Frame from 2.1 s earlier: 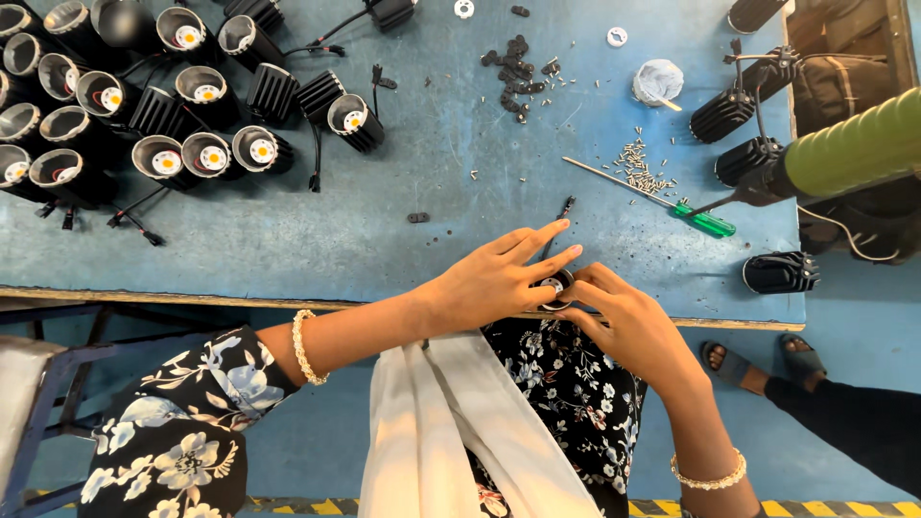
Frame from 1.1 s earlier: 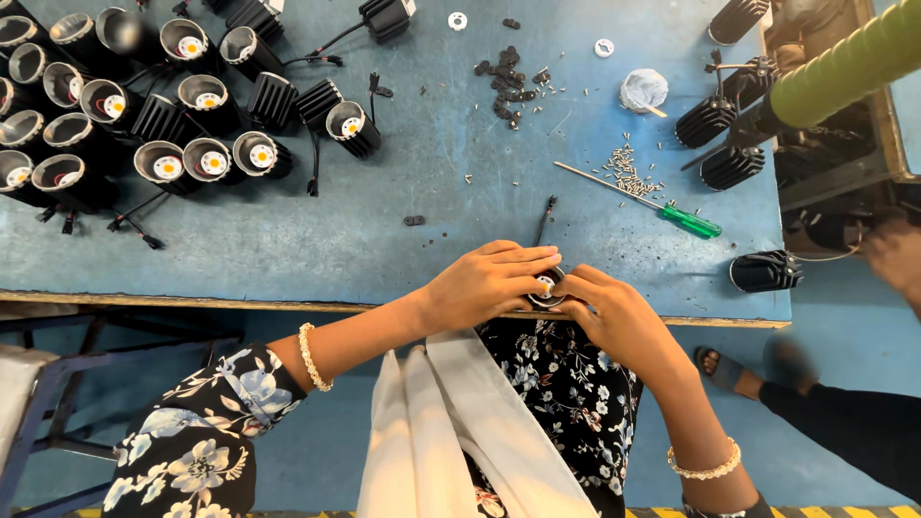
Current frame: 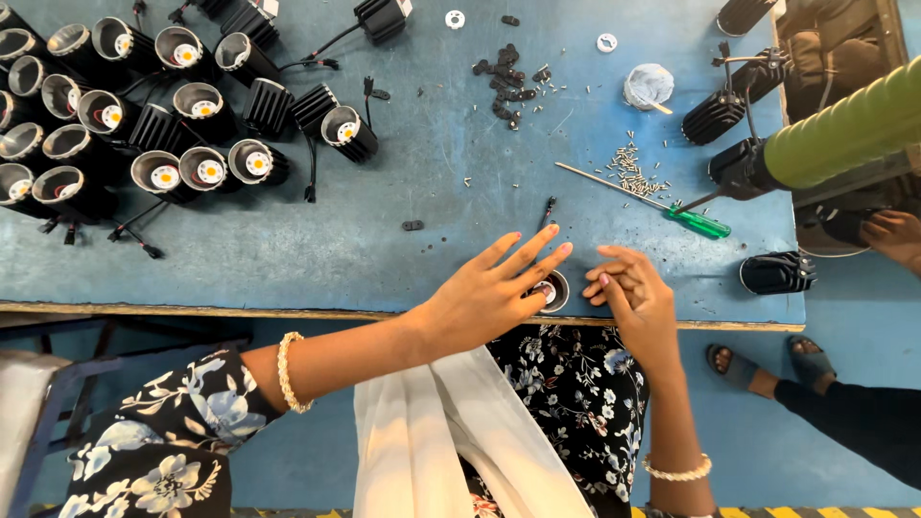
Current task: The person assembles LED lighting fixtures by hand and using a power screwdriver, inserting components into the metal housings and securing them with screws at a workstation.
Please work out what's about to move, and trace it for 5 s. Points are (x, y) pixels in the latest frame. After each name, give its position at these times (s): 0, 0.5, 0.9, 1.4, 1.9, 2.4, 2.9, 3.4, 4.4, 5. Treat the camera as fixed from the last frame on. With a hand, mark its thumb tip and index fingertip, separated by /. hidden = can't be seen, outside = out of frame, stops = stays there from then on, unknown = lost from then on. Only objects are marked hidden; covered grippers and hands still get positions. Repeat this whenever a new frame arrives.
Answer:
green electric screwdriver: (838, 134) (838, 134) (838, 134) (838, 134) (838, 134) (838, 134) (838, 134) (838, 134) (838, 134) outside
small silver screw: hidden hidden hidden hidden (525, 102) (542, 138) (667, 163) (672, 141) (663, 150) (677, 205)
left hand: (524, 302)/(526, 294) (523, 304)/(527, 291) (531, 314)/(539, 287) (537, 316)/(540, 291) stops
right hand: (602, 275)/(600, 249) (598, 273)/(588, 265) (572, 176)/(568, 165) (532, 110)/(533, 101) (525, 106)/(529, 104) (554, 125)/(557, 124) (669, 166)/(666, 160) (665, 143)/(673, 146) (654, 149)/(675, 160) (673, 232)/(738, 101)

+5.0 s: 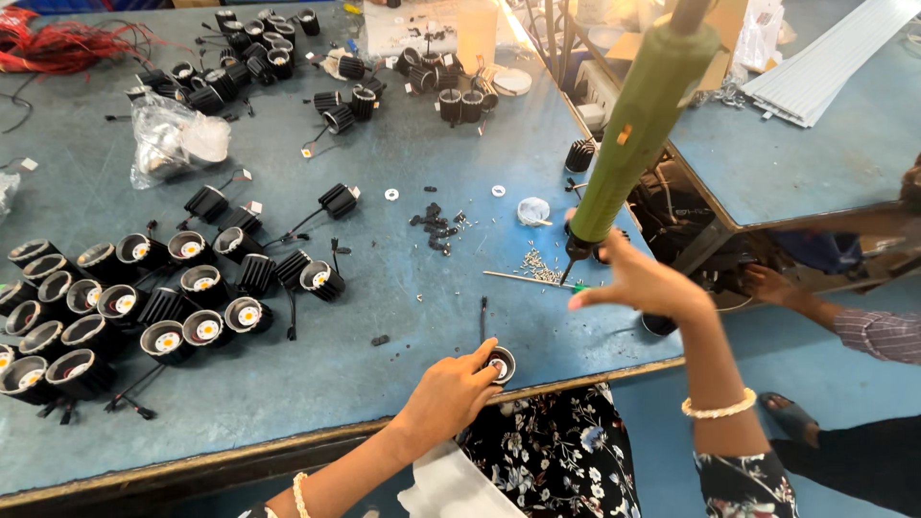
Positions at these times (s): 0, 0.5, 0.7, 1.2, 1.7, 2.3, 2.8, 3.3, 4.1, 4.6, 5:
green electric screwdriver: (633, 140) (607, 209) (566, 253) (529, 268) (511, 265) (514, 265) (529, 274) (579, 259) (657, 238) (670, 256) (657, 270)
small silver screw: (561, 283) (537, 327) (503, 357) hidden hidden hidden hidden hidden hidden hidden hidden
left hand: (496, 394)/(494, 373) (500, 399)/(496, 371) (501, 397)/(498, 372) (498, 399)/(499, 373) (503, 400)/(497, 379) (506, 399)/(497, 377) (504, 398)/(496, 379) (501, 385)/(494, 364) (442, 258)/(439, 266) (447, 240)/(440, 239) (441, 227)/(434, 228)
right hand: (565, 301)/(572, 215) (625, 217)/(602, 191) (603, 282)/(583, 248) (570, 308)/(560, 269) (551, 317)/(545, 277) (544, 309)/(538, 270) (542, 306)/(531, 270) (603, 294)/(576, 256) (657, 272)/(625, 240) (647, 283)/(620, 248) (646, 288)/(621, 252)

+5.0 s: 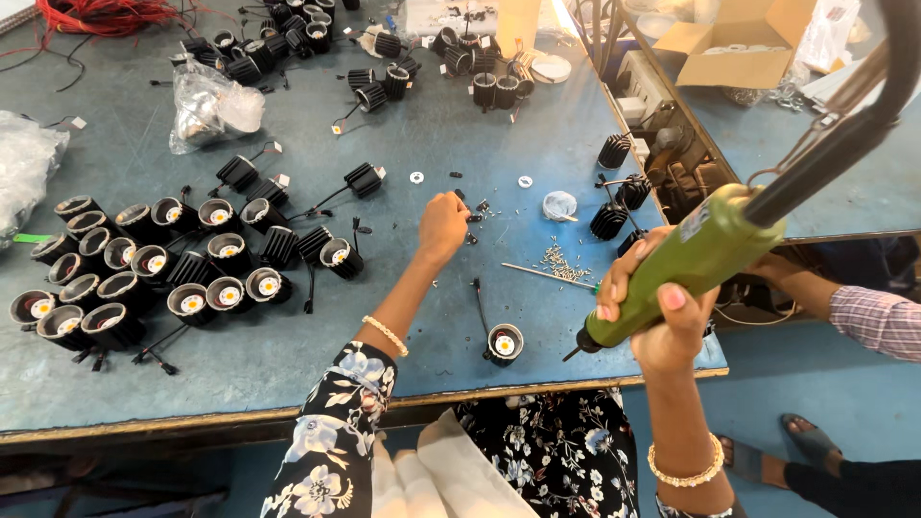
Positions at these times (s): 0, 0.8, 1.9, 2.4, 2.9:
green electric screwdriver: (676, 266) (665, 288) (652, 293) (703, 268) (702, 262)
small silver screw: hidden hidden hidden (519, 306) (522, 355)
left hand: (466, 211)/(460, 212) (460, 212)/(468, 207) (484, 206)/(482, 205) (519, 302)/(511, 285) (516, 357)/(516, 321)
right hand: (669, 288)/(647, 250) (659, 311)/(636, 272) (642, 308)/(627, 275) (699, 305)/(658, 264) (718, 305)/(651, 254)

